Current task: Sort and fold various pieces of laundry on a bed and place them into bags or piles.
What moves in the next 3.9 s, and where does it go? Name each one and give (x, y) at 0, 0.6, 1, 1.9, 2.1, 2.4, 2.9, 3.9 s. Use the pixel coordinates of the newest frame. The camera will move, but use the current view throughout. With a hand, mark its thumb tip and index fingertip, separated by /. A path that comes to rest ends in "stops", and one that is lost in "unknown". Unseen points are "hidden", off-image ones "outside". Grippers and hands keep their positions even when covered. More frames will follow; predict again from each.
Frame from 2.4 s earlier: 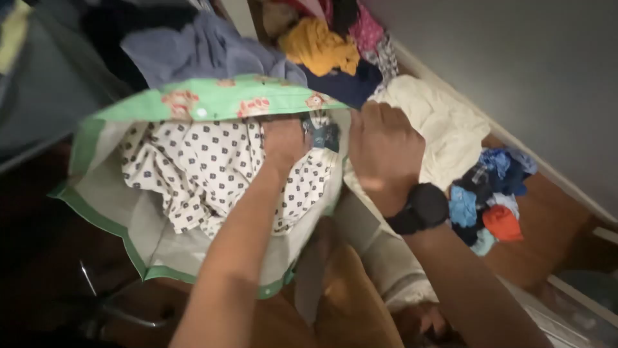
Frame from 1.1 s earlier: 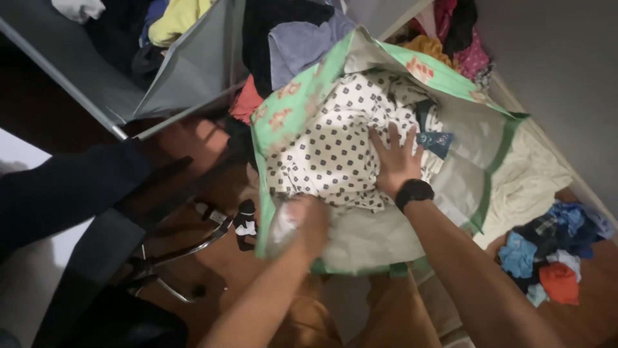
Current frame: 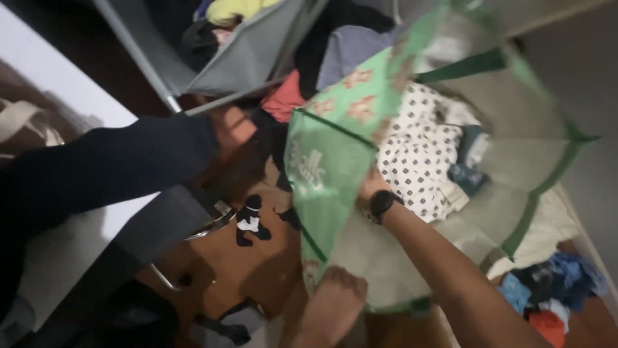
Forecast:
green shopping bag: (415, 174) (399, 197) (383, 195) (413, 192) (424, 199) (401, 200) (401, 200) (441, 230)
white patterned cloth: (420, 155) (375, 181) (372, 170) (379, 173) (385, 184) (367, 181) (371, 190) (363, 192)
left hand: (350, 297)/(348, 291) (366, 302)/(363, 279) (423, 304)/(417, 297) (360, 62)/(362, 56) (358, 83)/(363, 74) (355, 68)/(364, 52) (334, 197)/(337, 142) (388, 239)/(410, 184)
right hand: (332, 184)/(323, 171) (388, 179)/(419, 135) (413, 200)/(401, 160) (336, 180)/(337, 125) (340, 177)/(341, 126) (360, 162)/(373, 138) (383, 196)/(399, 138) (480, 257)/(496, 239)

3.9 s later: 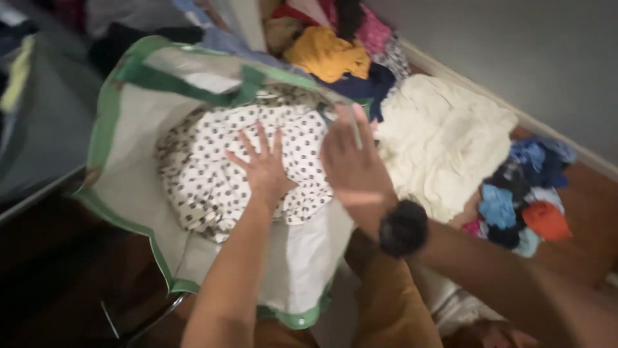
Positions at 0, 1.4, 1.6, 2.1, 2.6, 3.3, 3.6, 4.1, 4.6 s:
green shopping bag: (222, 179) (193, 155) stops
cream sheet: (444, 140) (444, 140) (444, 140) (432, 151) (433, 175) (434, 170) (446, 161) (446, 140) (430, 148)
left hand: (296, 189)/(278, 128) (449, 170)/(445, 161) (399, 172)/(392, 168) (396, 164)/(395, 170) (379, 199)/(373, 203) (393, 169)/(376, 174) (423, 152)/(418, 152) (447, 170)/(453, 154) (435, 152)/(417, 143)
right hand: (344, 160)/(346, 134) (488, 209)/(496, 194) (443, 208)/(464, 199) (424, 208)/(440, 197) (457, 223)/(454, 214) (453, 197)/(472, 195) (450, 180)/(467, 178) (441, 168)/(446, 161) (431, 173)/(441, 170)

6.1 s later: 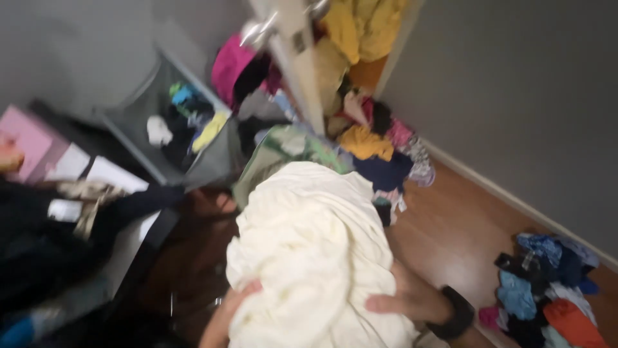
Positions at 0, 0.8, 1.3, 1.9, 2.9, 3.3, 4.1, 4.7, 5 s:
green shopping bag: (290, 155) (290, 155) (290, 155) (290, 155) (290, 155) (290, 155) (302, 211) (491, 291) (543, 256)
cream sheet: (309, 256) (215, 256) (299, 187) (299, 180) (296, 186) (302, 199) (503, 183) stops
left hand: (258, 281)/(268, 267) (166, 261)/(183, 258) (266, 182)/(285, 187) (309, 206)/(276, 173) (306, 210)/(288, 166) (303, 210)/(289, 171) (235, 220)/(239, 201) (446, 223)/(457, 195) (497, 195)/(512, 166)
right hand: (367, 304)/(351, 239) (239, 312)/(238, 249) (330, 195)/(331, 181) (339, 218)/(346, 194) (323, 195)/(322, 167) (339, 191)/(336, 173) (396, 217)/(392, 194) outside outside

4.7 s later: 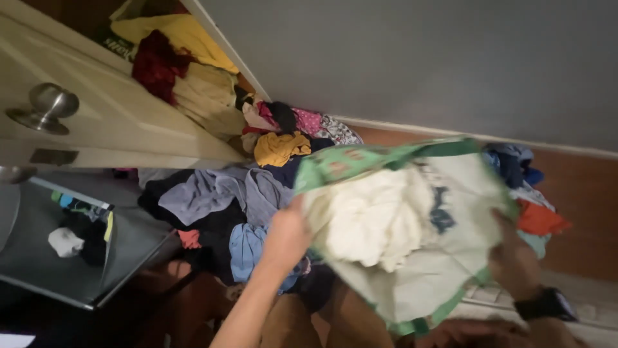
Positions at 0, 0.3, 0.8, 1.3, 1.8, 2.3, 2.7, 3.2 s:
green shopping bag: (406, 227) (437, 159) (429, 115) stops
grey-purple towel: (227, 193) (227, 193) (227, 193) (227, 193) (227, 193) (211, 179) (234, 209) (223, 267)
left hand: (305, 226)/(304, 194) (352, 160)/(352, 126) (306, 174)/(305, 163) (204, 269)/(203, 266) (185, 237)/(174, 233) (179, 200)/(172, 200) (226, 256)/(228, 249) outside/(166, 347)
right hand: (500, 247)/(497, 211) (510, 183)/(540, 152) (428, 160)/(431, 125) (306, 192)/(293, 169) (260, 216)/(250, 198) (276, 206)/(268, 192) (257, 211)/(258, 207) (234, 244)/(212, 229)

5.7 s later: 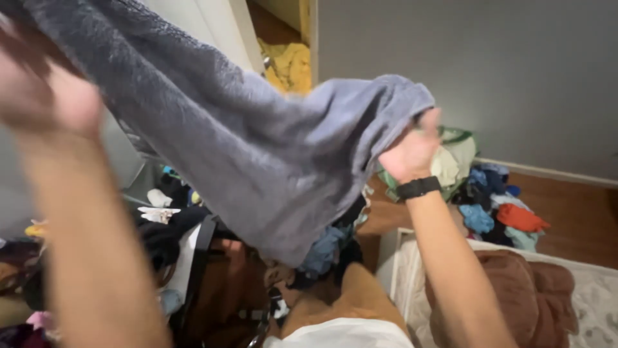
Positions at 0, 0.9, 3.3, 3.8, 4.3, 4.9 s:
grey-purple towel: (261, 145) (337, 139) (499, 124) outside outside outside
right hand: (370, 126)/(357, 121) (563, 85)/(539, 83) unknown

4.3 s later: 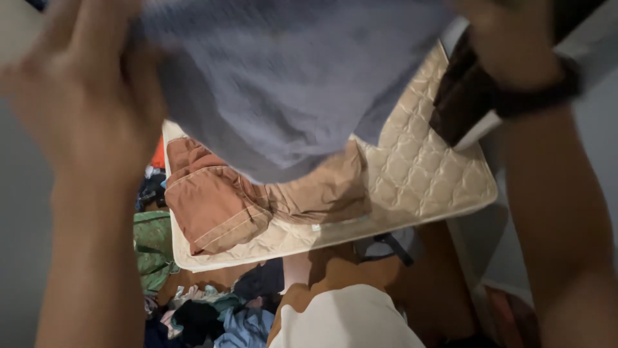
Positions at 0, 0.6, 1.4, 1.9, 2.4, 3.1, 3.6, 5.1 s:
grey-purple towel: (295, 82) (338, 204) (352, 213) stops
light blue garment: (243, 327) (243, 327) (243, 327) (243, 327) outside outside outside outside
left hand: (144, 70)/(142, 39) (299, 231)/(301, 224) outside outside outside outside outside outside

